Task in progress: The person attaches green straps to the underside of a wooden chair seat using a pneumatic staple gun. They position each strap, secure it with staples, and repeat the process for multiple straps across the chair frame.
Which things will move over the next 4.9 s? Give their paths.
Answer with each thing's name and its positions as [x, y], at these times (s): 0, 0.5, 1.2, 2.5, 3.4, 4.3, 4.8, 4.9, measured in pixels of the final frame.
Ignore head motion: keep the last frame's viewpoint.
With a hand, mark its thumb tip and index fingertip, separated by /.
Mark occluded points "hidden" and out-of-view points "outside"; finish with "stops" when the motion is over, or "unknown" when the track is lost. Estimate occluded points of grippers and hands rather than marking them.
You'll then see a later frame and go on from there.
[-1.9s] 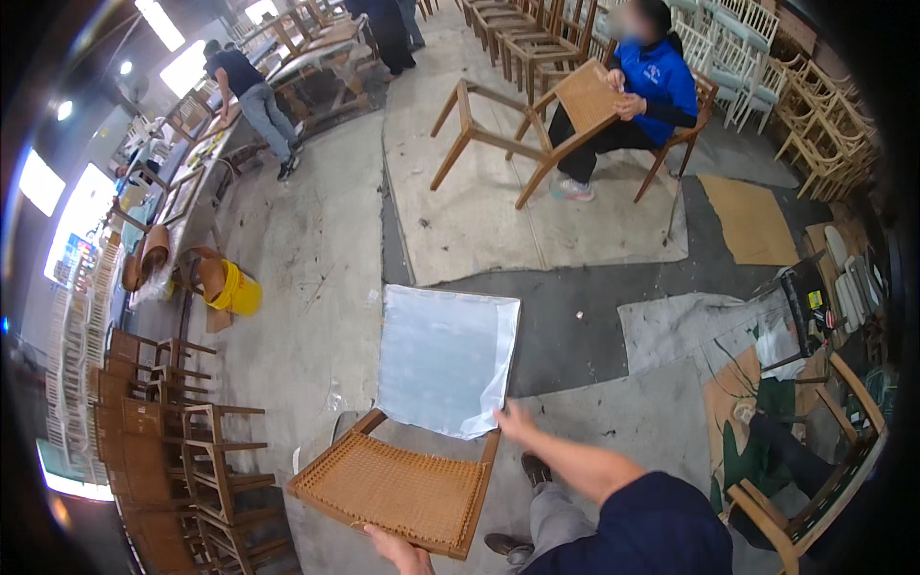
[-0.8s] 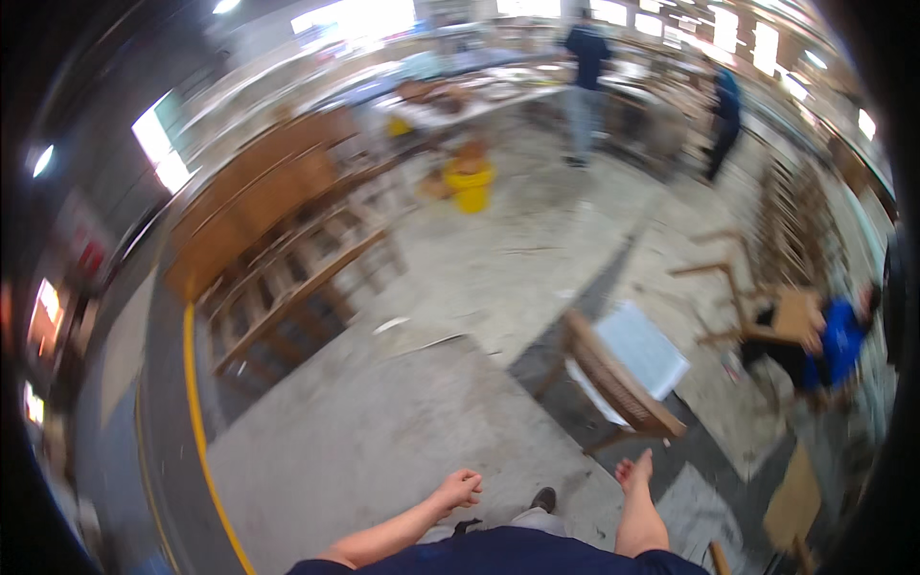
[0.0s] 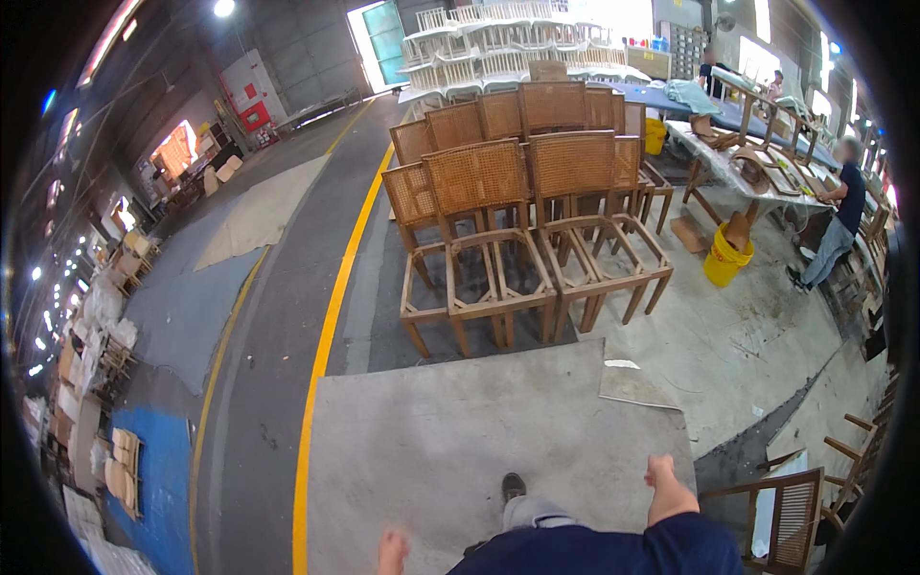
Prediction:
seatless wooden cane-back chair frame: [489, 237] [489, 237] [477, 224] [296, 111] [315, 87] [420, 81] [457, 92] [459, 96]
left hand: [400, 517]/[406, 520] [333, 451]/[336, 460] [433, 155]/[430, 154] [234, 135]/[241, 127] [269, 120]/[267, 124] [379, 68]/[380, 76] [451, 48]/[457, 52] [456, 51]/[461, 55]
right hand: [647, 455]/[650, 462] [470, 345]/[476, 351] [477, 324]/[486, 342] [345, 176]/[360, 179] [363, 86]/[368, 83] [432, 134]/[432, 136] [439, 145]/[442, 148] [437, 148]/[440, 150]

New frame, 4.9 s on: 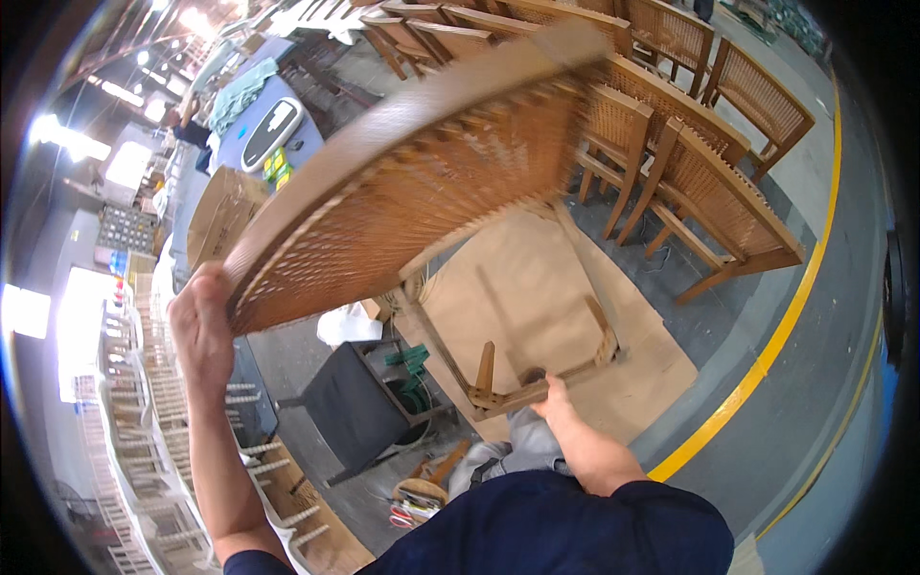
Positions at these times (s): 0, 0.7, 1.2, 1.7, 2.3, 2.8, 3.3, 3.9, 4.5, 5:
seatless wooden cane-back chair frame: [467, 252] [546, 249] [511, 278] [502, 306] [514, 300] [503, 289] [522, 281] [497, 302] stops
green webbing strap: [411, 365] [411, 365] [411, 365] [411, 365] [411, 365] [377, 365] [358, 364] [445, 396] [486, 394] [390, 383]
left hand: [201, 289]/[219, 298] [481, 96]/[462, 104] [486, 140]/[480, 135] unknown
right hand: [536, 374]/[526, 378] [492, 374]/[490, 378] [446, 378]/[446, 379] [439, 375]/[443, 374] [419, 369]/[427, 369] [407, 367]/[412, 367] [412, 399]/[412, 389] [417, 404]/[423, 394] [471, 412]/[491, 396] [438, 379]/[425, 375]

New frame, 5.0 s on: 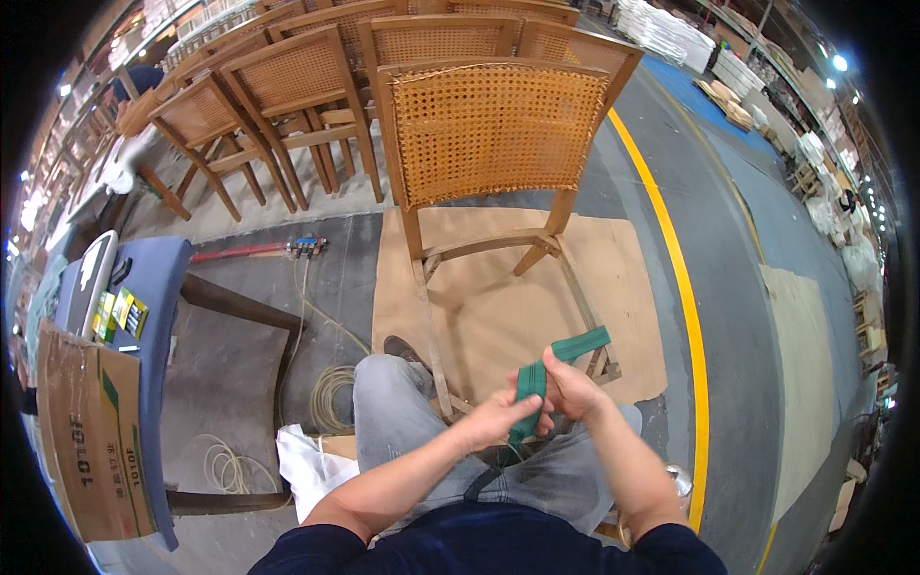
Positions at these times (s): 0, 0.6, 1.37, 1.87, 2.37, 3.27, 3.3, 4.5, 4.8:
green webbing strap: [532, 388] [498, 386] [467, 379] [459, 398] [455, 414] [413, 439] [413, 439] [407, 430] [409, 422]
black smartphone: hidden hidden hidden hidden hidden hidden hidden [381, 557] [390, 540]
left hand: [536, 399]/[546, 408] [482, 344]/[506, 350] [439, 477]/[395, 434] [433, 471]/[415, 435] [430, 447]/[421, 444] [416, 540]/[356, 511] [415, 541]/[356, 512] [405, 573]/[370, 556] [415, 545]/[372, 540]
right hand: [550, 344]/[520, 374] [489, 440]/[481, 445] [454, 353]/[442, 353] [436, 398]/[429, 399] [434, 454]/[428, 434] [422, 516]/[409, 474] [422, 516]/[408, 474] [421, 493]/[399, 463] [418, 472]/[405, 450]

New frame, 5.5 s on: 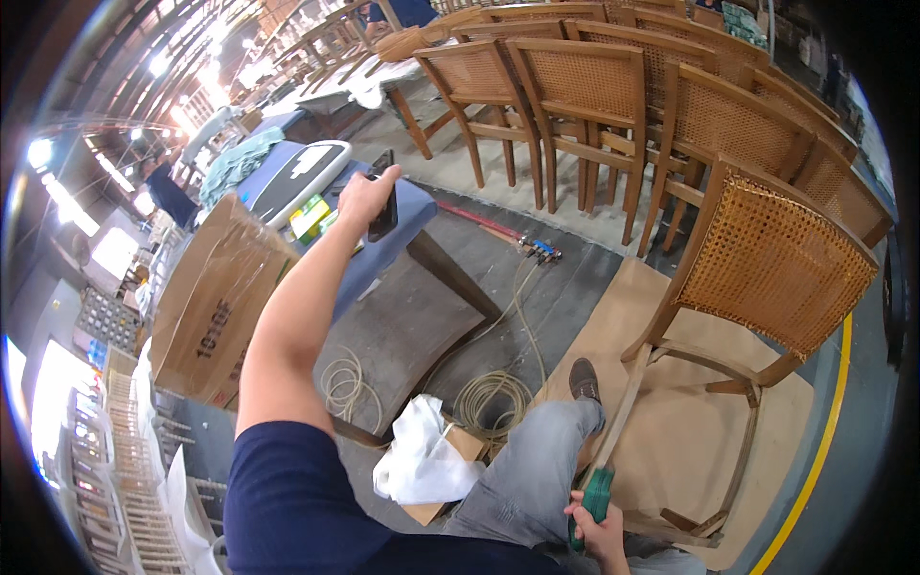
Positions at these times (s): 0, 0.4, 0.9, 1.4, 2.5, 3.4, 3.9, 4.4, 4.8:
seatless wooden cane-back chair frame: [712, 359] [712, 359] [712, 359] [712, 359] [710, 363] [714, 379] stops
green webbing strap: [592, 503] [619, 479] [621, 465] [658, 475] [607, 477] [624, 513] [628, 489] [638, 446] [642, 447]
left hand: [396, 172]/[370, 195] [387, 184]/[364, 193] [346, 181]/[338, 185] [375, 197]/[370, 194] [611, 456]/[616, 460] [633, 486]/[631, 488] [647, 447]/[644, 438] [658, 385]/[660, 357] [664, 383]/[669, 355]
right hand: [576, 509]/[573, 496] [594, 495]/[594, 484] [599, 476]/[595, 483] [647, 487]/[642, 477] [606, 534]/[622, 520] [647, 498]/[654, 488] [662, 449]/[662, 445] [669, 360]/[669, 360] [674, 358]/[676, 357]

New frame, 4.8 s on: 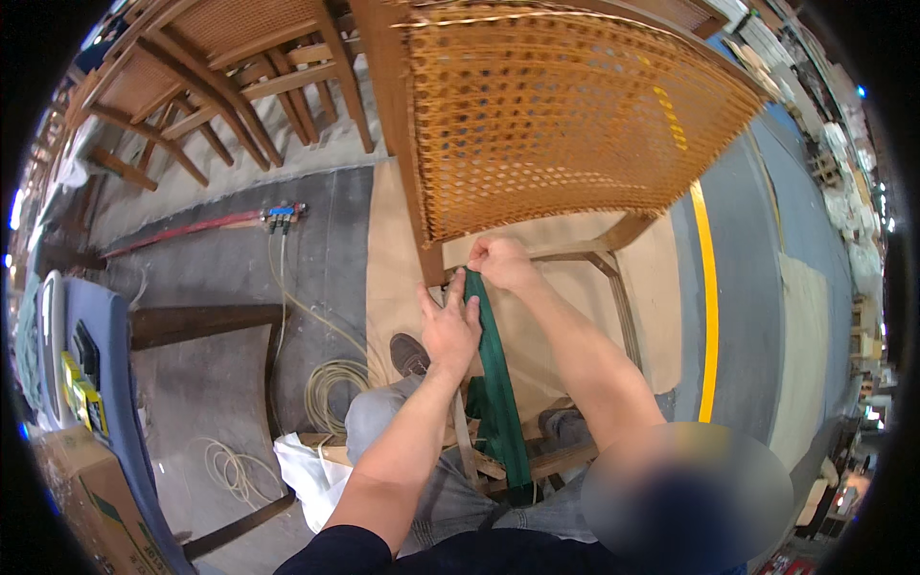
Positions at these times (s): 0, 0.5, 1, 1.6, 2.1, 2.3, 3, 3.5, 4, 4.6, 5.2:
seatless wooden cane-back chair frame: [539, 262] [539, 262] [539, 262] [539, 262] [539, 262] [539, 262] [539, 262] [539, 262] [539, 262] [530, 249] [547, 207]
green webbing strap: [497, 377] [495, 386] [498, 381] [494, 379] [493, 376] [493, 375] [491, 378] [490, 379] [515, 361] stops
pneumatic staple gun: [677, 500] [677, 500] [669, 510] [535, 306] [504, 288] [504, 287] [493, 293] [495, 297] [536, 306] [690, 523] [664, 521]
left hand: [475, 299]/[460, 268] [448, 284]/[439, 256] [451, 283]/[444, 255] [475, 296]/[461, 270] [476, 301]/[463, 273] [476, 302]/[464, 273] [465, 299]/[461, 282] [464, 299]/[459, 284] [459, 294]/[453, 279] [457, 348]/[437, 325] [486, 359]/[469, 328]
right hand: [470, 264]/[472, 260] [674, 488]/[673, 486] [668, 506]/[684, 495] [522, 293]/[528, 292] [481, 276]/[492, 284] [481, 277]/[493, 283] [471, 279]/[484, 293] [474, 286]/[486, 299] [519, 290]/[526, 294] [705, 506]/[698, 505] [673, 506]/[665, 508]

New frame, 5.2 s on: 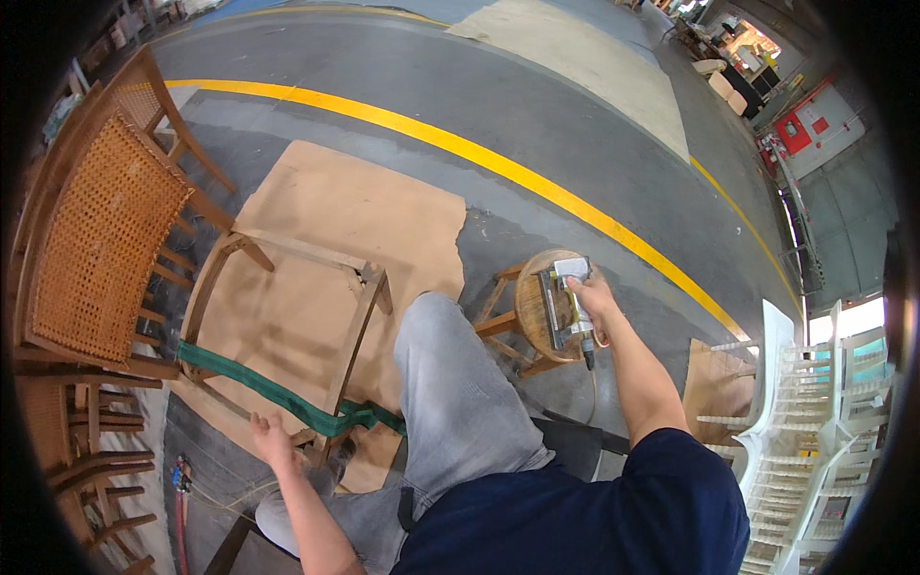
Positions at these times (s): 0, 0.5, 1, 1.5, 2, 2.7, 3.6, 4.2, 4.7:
pneumatic staple gun: [566, 295] [507, 289] [353, 413] [352, 323] [337, 315] [282, 298] [243, 363] [269, 375] [266, 364]
left hand: [264, 415]/[244, 412] [416, 352]/[437, 345] [360, 448]/[369, 424] [295, 569]/[284, 563] unknown
right hand: [554, 279]/[556, 286] [499, 285]/[506, 270] [337, 347]/[338, 401] [311, 293]/[296, 322] [311, 277]/[301, 317] [296, 286]/[274, 322] [211, 345]/[212, 378] [233, 349]/[239, 378] [233, 330]/[237, 364]

